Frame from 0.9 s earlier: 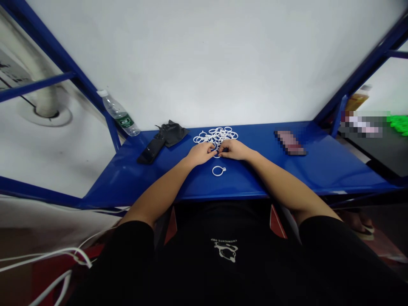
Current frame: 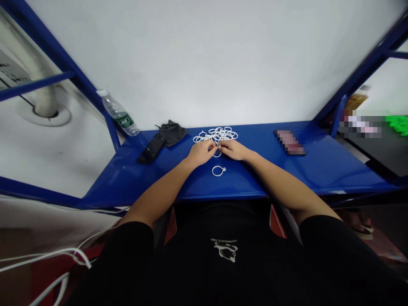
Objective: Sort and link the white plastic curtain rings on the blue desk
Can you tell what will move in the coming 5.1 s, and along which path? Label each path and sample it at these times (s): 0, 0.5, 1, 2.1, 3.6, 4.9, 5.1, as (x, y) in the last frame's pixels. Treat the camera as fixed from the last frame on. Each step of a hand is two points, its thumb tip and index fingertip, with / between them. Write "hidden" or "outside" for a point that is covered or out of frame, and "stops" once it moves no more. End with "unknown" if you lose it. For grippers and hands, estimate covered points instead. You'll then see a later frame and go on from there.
white plastic curtain ring: (217, 152) (218, 149) (216, 164) stops
left hand: (215, 148)/(215, 149) (218, 150)/(217, 152) (223, 165)/(215, 164) (215, 146)/(212, 152) (216, 151)/(215, 153) (216, 149)/(214, 147) (215, 148)/(213, 152)
right hand: (220, 149)/(218, 151) (223, 148)/(221, 150) (230, 143)/(225, 140) (220, 146)/(217, 144) (221, 151)/(217, 151) (219, 149)/(214, 147) (220, 146)/(215, 144)

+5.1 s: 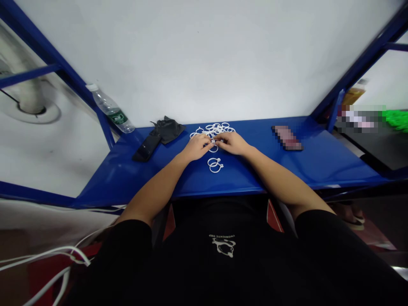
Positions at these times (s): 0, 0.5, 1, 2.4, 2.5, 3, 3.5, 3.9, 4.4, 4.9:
white plastic curtain ring: (213, 147) (214, 153) (209, 156) stops
white plastic curtain ring: hidden hidden (216, 142) (216, 142) (216, 142) (215, 143) (215, 147) (215, 147) (215, 147) (212, 153)
left hand: (212, 144)/(210, 149) (216, 149)/(211, 154) (192, 131)/(184, 127) (189, 135)/(177, 130) (197, 136)/(192, 129) (211, 143)/(213, 140) (214, 147)/(213, 150) (215, 147)/(214, 150) (215, 147)/(215, 151) (216, 151)/(211, 153)
right hand: (217, 142)/(212, 140) (223, 143)/(215, 139) (222, 141)/(213, 136) (222, 144)/(212, 140) (221, 144)/(212, 140) (218, 145)/(209, 141) (217, 146)/(214, 146) (218, 146)/(215, 147) (218, 147)/(215, 148) (224, 141)/(217, 137)

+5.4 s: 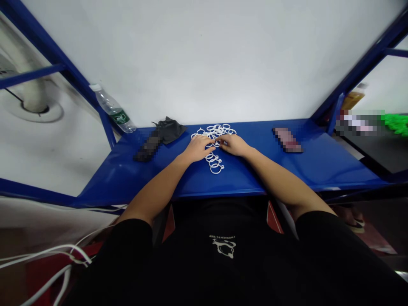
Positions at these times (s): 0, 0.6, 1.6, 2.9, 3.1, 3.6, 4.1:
white plastic curtain ring: (217, 144) (215, 147) (211, 152) hidden hidden (207, 155) (207, 155)
white plastic curtain ring: hidden hidden (223, 142) (216, 147) (215, 147) (206, 151) (203, 152)
left hand: (213, 147)/(215, 144) (215, 146)/(211, 148) (217, 149)/(212, 151) (217, 147)/(212, 152) (217, 148)/(210, 152) (213, 144)/(211, 146) (185, 133)/(171, 131)

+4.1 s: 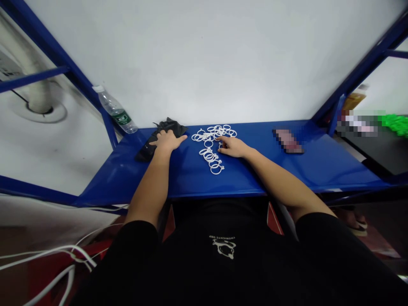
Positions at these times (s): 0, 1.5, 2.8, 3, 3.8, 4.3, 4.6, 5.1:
white plastic curtain ring: hidden hidden hidden hidden (225, 137) (220, 137) (216, 140) (217, 144)
left hand: (186, 134)/(172, 131) (188, 137)/(174, 132) (215, 147)/(214, 150) (216, 148)/(216, 151) (214, 145)/(215, 147) (213, 146)/(216, 139) (215, 144)/(217, 133) (215, 143)/(214, 146)
right hand: (219, 150)/(215, 140) (219, 149)/(215, 140) (218, 147)/(217, 148) (219, 148)/(218, 149) (225, 143)/(220, 137) (221, 142)/(218, 142) (218, 146)/(217, 145) (220, 143)/(216, 146)

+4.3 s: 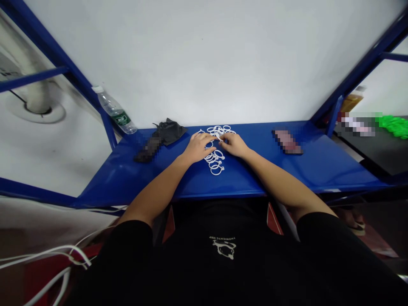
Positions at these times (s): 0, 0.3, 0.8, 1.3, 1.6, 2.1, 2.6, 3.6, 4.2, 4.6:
white plastic curtain ring: (219, 138) (216, 141) (216, 145) (220, 150) stops
white plastic curtain ring: hidden hidden hidden hidden (226, 138) (220, 141) (221, 144) (216, 142) (216, 148) (216, 149)
white plastic curtain ring: hidden hidden hidden hidden hidden (207, 145) (204, 148) (196, 158) stops
left hand: (213, 147)/(216, 140) (214, 145)/(216, 134) (215, 143)/(214, 147) (218, 151)/(218, 150) (209, 143)/(210, 141) (209, 143)/(210, 142) (210, 146)/(201, 149) (211, 143)/(212, 144) (219, 147)/(217, 147) (217, 145)/(215, 147)
right hand: (220, 143)/(217, 142) (218, 147)/(217, 146) (219, 144)/(215, 147) (232, 141)/(227, 136) (228, 140)/(222, 139) (222, 139)/(216, 142) (224, 144)/(221, 149) (218, 143)/(214, 140) (220, 146)/(219, 148) (228, 140)/(221, 136)

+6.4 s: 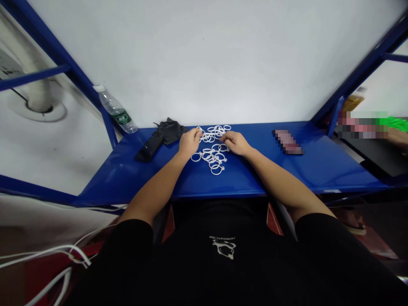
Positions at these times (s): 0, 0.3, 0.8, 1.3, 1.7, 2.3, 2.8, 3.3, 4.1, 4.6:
white plastic curtain ring: (200, 134) (201, 136) (201, 137) (203, 141) (208, 152) (201, 166) stops
left hand: (201, 130)/(202, 136) (204, 133)/(202, 139) (202, 137)/(202, 140) (202, 143)/(204, 144) (212, 147)/(213, 150) (215, 147)/(214, 151) (196, 136)/(199, 136) (200, 142)/(203, 138) (197, 138)/(200, 136) (199, 140)/(206, 142)
right hand: (226, 141)/(220, 143) (225, 142)/(219, 145) (225, 143)/(219, 146) (226, 139)/(221, 135) (225, 142)/(217, 137) (226, 140)/(221, 137) (229, 132)/(222, 130) (229, 134)/(222, 134) (230, 137)/(224, 130) (230, 138)/(230, 138)

